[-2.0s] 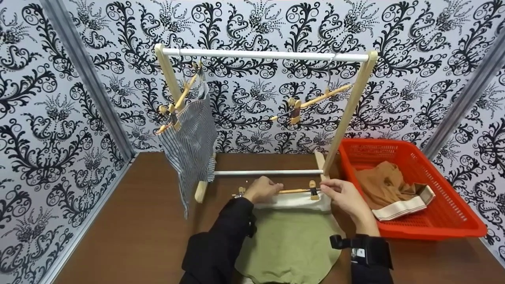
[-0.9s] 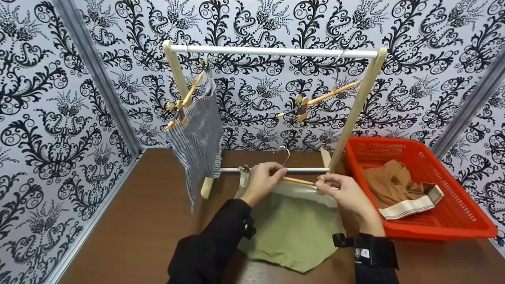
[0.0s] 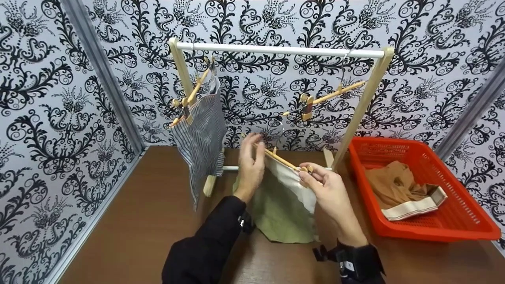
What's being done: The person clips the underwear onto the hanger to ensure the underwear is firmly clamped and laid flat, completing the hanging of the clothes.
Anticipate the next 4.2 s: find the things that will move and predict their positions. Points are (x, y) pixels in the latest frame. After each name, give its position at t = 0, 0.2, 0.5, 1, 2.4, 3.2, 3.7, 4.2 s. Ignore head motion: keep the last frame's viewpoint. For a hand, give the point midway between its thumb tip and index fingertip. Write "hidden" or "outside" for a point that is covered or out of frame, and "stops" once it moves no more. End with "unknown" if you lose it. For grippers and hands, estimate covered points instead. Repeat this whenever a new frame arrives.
green underwear with white waistband: (284, 204) (282, 201) (273, 199) (265, 193) (257, 156) (258, 157) (257, 159) (262, 131)
wooden clip hanger: (275, 157) (276, 155) (268, 155) (262, 148) (259, 90) (264, 90) stops
left hand: (263, 142) (247, 143) (243, 139) (247, 122) (252, 60) (268, 79) (260, 80) (242, 118)
right hand: (300, 173) (298, 172) (287, 176) (271, 172) (262, 108) (265, 114) (261, 121) (283, 159)

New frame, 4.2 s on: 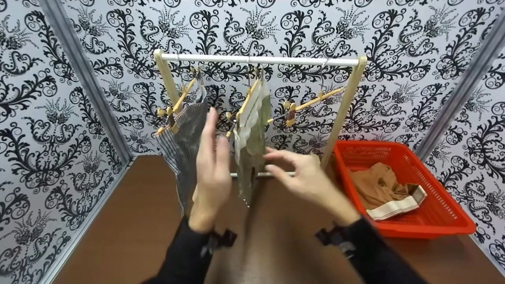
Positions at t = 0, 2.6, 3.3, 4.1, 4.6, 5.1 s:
brown boxer briefs with cream waistband: (385, 192) (380, 200) (340, 185) (271, 194) (258, 190) (263, 191)
left hand: (225, 126) (372, 202) (338, 184) (271, 180) (260, 181) (256, 179)
right hand: (267, 164) (381, 203) (347, 174) (274, 199) (272, 200) (286, 199)

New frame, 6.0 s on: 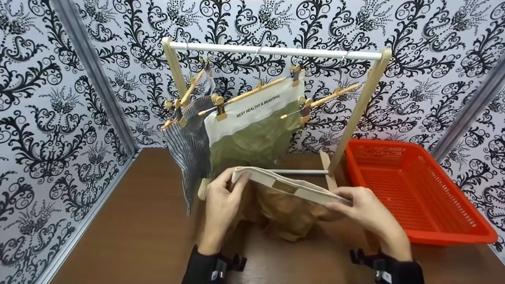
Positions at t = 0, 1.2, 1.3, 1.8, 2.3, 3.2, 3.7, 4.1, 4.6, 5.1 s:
brown boxer briefs with cream waistband: (287, 205) (293, 227) (292, 229) (289, 227) (291, 232) (293, 236) (302, 247) stops
wooden clip hanger: (334, 95) (334, 95) (334, 95) (334, 95) (334, 95) (334, 95) (334, 95) (334, 95) (333, 94) (325, 87)
left hand: (250, 175) (247, 195) (246, 195) (244, 196) (270, 234) unknown
right hand: (327, 203) (347, 191) (342, 193) (325, 197) (314, 232) (314, 238) (322, 189) (343, 113) (334, 92) (327, 85)

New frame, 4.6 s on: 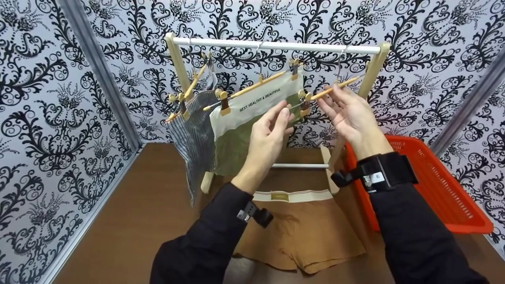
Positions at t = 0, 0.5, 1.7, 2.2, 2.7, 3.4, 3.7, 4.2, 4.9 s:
wooden clip hanger: (333, 88) (325, 82) (320, 145) (316, 164) (315, 169) (296, 191) (287, 202) (281, 199) (284, 184)
left hand: (288, 108) (293, 109) (312, 212) (309, 223) (309, 228) (264, 178) (254, 174) (253, 177) (235, 169)
right hand: (334, 86) (327, 79) (321, 146) (319, 164) (316, 170) (299, 194) (293, 208) (299, 206) (321, 187)

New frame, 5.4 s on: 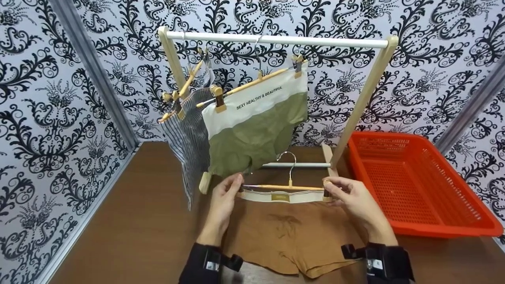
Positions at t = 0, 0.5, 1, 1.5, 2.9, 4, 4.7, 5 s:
brown boxer briefs with cream waistband: (290, 232) (290, 232) (290, 232) (290, 232) (290, 232) (272, 234) stops
left hand: (243, 178) (248, 180) (250, 177) (248, 183) (242, 195) stops
right hand: (326, 185) (320, 184) (317, 183) (315, 186) (252, 188) (246, 191) (243, 184) (244, 183)

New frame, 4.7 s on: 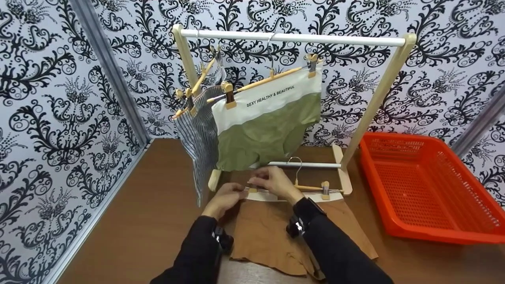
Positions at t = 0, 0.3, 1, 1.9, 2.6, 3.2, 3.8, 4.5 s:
brown boxer briefs with cream waistband: (282, 232) (282, 232) (281, 232) (283, 232) (304, 232) (304, 232) (321, 233) (320, 234)
wooden clip hanger: (297, 188) (297, 187) (296, 186) (298, 190) (292, 190) (287, 189) stops
left hand: (249, 195) (249, 196) (249, 194) (248, 193) (263, 195) (314, 189) (321, 195) (325, 192)
right hand: (252, 183) (253, 181) (252, 182) (251, 184) (307, 172) (341, 204) (332, 206) (332, 196)

